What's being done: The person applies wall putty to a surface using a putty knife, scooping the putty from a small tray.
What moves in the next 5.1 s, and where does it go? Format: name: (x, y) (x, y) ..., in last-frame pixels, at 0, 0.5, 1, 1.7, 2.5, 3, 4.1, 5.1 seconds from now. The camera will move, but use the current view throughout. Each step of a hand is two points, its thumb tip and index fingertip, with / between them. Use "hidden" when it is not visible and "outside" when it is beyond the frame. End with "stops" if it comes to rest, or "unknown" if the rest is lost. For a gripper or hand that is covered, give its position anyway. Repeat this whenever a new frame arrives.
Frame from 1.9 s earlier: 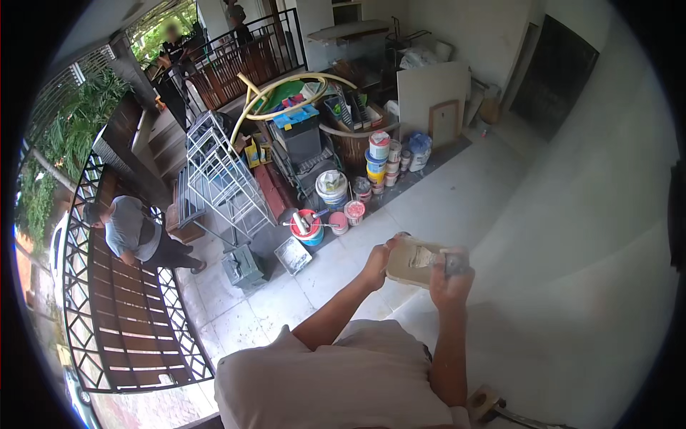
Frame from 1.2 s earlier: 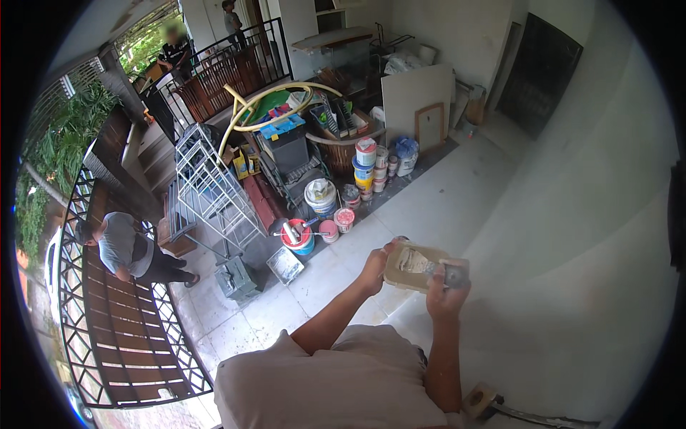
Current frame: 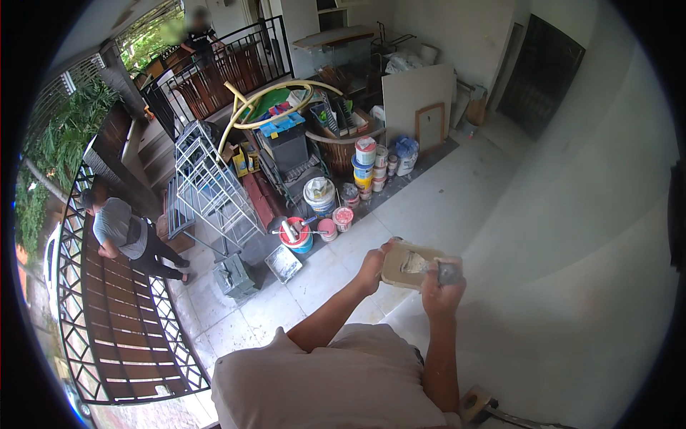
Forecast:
gray-handled putty knife: (437, 269) (442, 267) (445, 270) (432, 277) (415, 274) (415, 273) (431, 273) (429, 278)
left hand: (389, 241)/(405, 247) (393, 240)/(409, 247) (398, 241)/(414, 247) (384, 243)/(402, 247) (388, 256)/(399, 254) (379, 240)/(394, 243) (392, 245)/(404, 251) (385, 247)/(403, 254)
right hand: (433, 263)/(436, 262) (439, 261)/(442, 261) (441, 268)/(444, 266) (428, 272)/(431, 270) (406, 269)/(409, 268) (407, 267)/(410, 264) (428, 269)/(429, 269) (422, 272)/(426, 268)

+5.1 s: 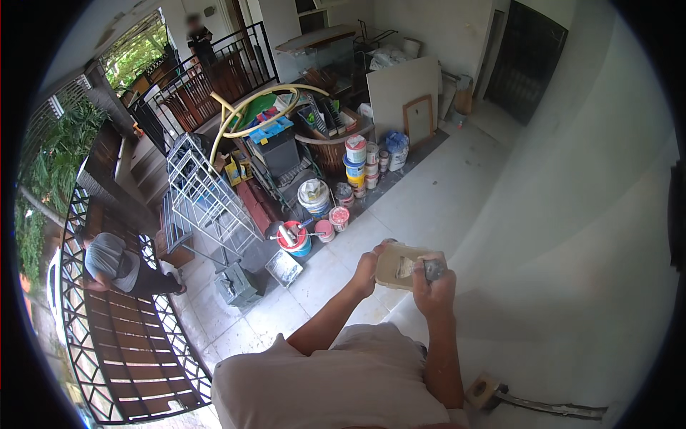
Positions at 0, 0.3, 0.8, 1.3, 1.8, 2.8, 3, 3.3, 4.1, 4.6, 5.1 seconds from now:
small beige putty tray: (408, 267) (408, 265) (408, 266) (405, 263) (399, 261) (397, 268) stops
gray-handled putty knife: (426, 269) (426, 270) (429, 269) (429, 269) (415, 266) (424, 269) (431, 271) (412, 272) (411, 273) (431, 262) (433, 259)
left hand: (381, 243)/(399, 248) (385, 243)/(402, 245) (384, 242)/(399, 244) (383, 245)/(398, 241) (375, 243)/(389, 241) (368, 244)/(387, 244) (366, 243)/(384, 242) (365, 239)/(383, 242) (369, 240)/(386, 247) (376, 242)/(387, 252) (379, 246)/(389, 250)
right hand: (418, 264)/(422, 260) (419, 265)/(422, 263) (424, 265)/(426, 264) (424, 265)/(429, 263) (408, 263)/(416, 259) (414, 261)/(419, 263) (420, 263)/(427, 259) (410, 275)/(419, 262) (415, 282)/(415, 267) (428, 266)/(436, 264) (430, 260)/(441, 270)

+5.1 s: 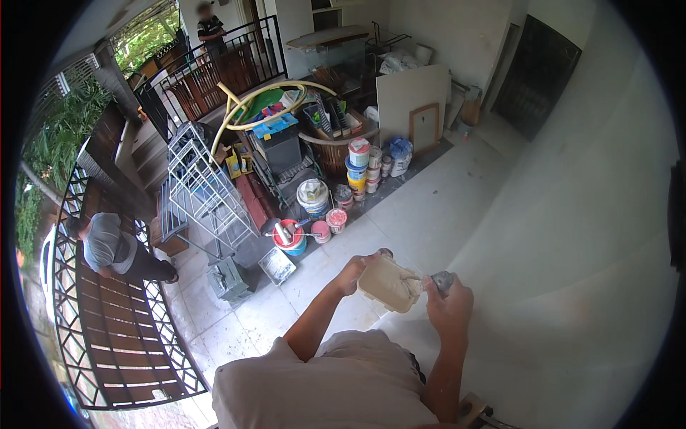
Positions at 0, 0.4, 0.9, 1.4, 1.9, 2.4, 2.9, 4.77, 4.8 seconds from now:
small beige putty tray: (389, 283) (391, 278) (387, 264) (388, 261) (422, 293) (422, 290) (417, 290) (425, 276) (427, 276)
gray-handled putty knife: (431, 280) (436, 284) (428, 281) (408, 277) (438, 307) (440, 307) (438, 304) (439, 310) (444, 319)
left hand: (376, 259)/(386, 263) (368, 254)/(383, 261) (357, 247)/(371, 251) (358, 246)/(373, 250) (396, 266)/(413, 274) (401, 264)/(418, 275) (389, 271)/(407, 272) (395, 253)/(415, 254) (397, 252)/(418, 254)
right hand: (428, 281)/(438, 291) (438, 277)/(442, 289) (431, 274)/(430, 291) (411, 274)/(412, 288) (451, 322)/(468, 309) (450, 325)/(469, 314) (457, 308)/(468, 301) (440, 318)/(450, 312) (444, 327)/(453, 322)

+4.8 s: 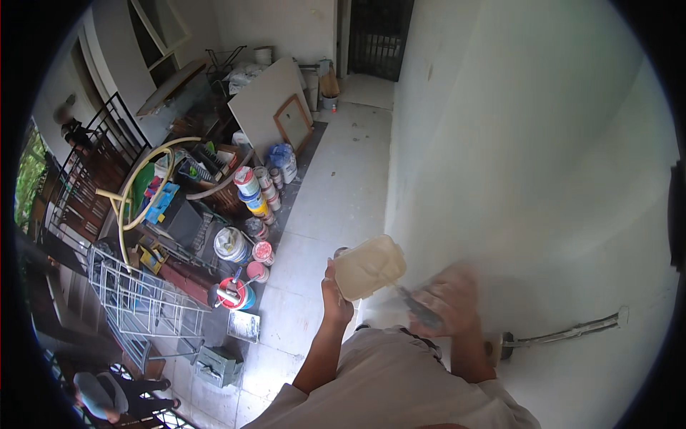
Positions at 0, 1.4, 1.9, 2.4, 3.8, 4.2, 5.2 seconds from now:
small beige putty tray: (369, 267) (383, 253) (366, 253) (367, 258) (363, 272) (360, 271) (354, 277)
gray-handled putty knife: (409, 301) (430, 277) (380, 281) (386, 280) (381, 289) (375, 290) (371, 280)
left hand: (328, 264)/(348, 253) (337, 243)/(355, 235) (322, 260)/(340, 247) (330, 277)/(340, 261) (323, 290)/(337, 275) (325, 289)/(331, 276) (318, 289)/(331, 282)
right hand: (414, 307)/(420, 299) (418, 294)/(431, 273) (383, 293)/(373, 275) (390, 285)/(388, 262) (381, 306)/(382, 279) (378, 306)/(379, 278) (365, 284)/(366, 271)

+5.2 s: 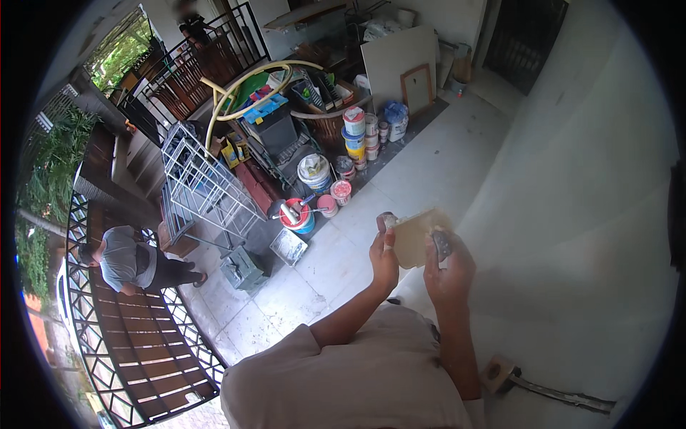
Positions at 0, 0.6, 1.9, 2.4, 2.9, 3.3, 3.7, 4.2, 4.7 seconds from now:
small beige putty tray: (421, 238) (408, 238) (426, 238) (373, 251) (278, 274) (242, 257) (260, 250) (251, 218) (272, 213)
gray-handled putty knife: (439, 240) (412, 240) (462, 240) (402, 261) (293, 266) (252, 250) (269, 246) (259, 207) (268, 209)
left hand: (384, 230)/(399, 232) (377, 226)/(390, 230) (395, 213)/(417, 219) (342, 233)/(362, 237) (252, 274)/(265, 267) (224, 260)/(231, 255) (244, 252)/(250, 249) (236, 224)/(244, 219) (258, 208)/(266, 210)
right hand: (432, 242)/(440, 230) (408, 242)/(415, 232) (549, 290)/(582, 293) (543, 268)/(590, 270) unknown

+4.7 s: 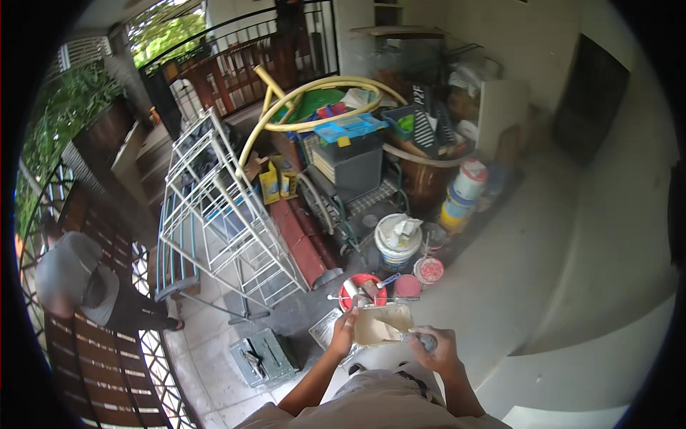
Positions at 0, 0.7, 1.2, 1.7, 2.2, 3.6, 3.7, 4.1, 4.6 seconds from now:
small beige putty tray: (382, 326) (511, 330) (527, 306) (539, 252) (552, 234) (569, 226) (568, 220) (561, 198) (552, 183)
gray-handled putty knife: (408, 337) (543, 343) (565, 312) (569, 253) (582, 227) (588, 219) (589, 215) (579, 191) (571, 174)
left hand: (352, 311)/(365, 314) (499, 310)/(500, 314) (517, 287)/(518, 293) (531, 234)/(532, 241) (542, 221)/(544, 227) (561, 211)/(561, 218) (560, 206)/(560, 214) (552, 187)/(552, 193) (544, 173)/(544, 179)
right hand: (409, 338)/(414, 332) (534, 356)/(542, 342) (566, 307)/(564, 309) (566, 251)/(568, 253) (579, 224)/(581, 227) (587, 215)/(588, 217) (585, 210)/(586, 213) (577, 187)/(577, 191) (569, 171)/(570, 174)

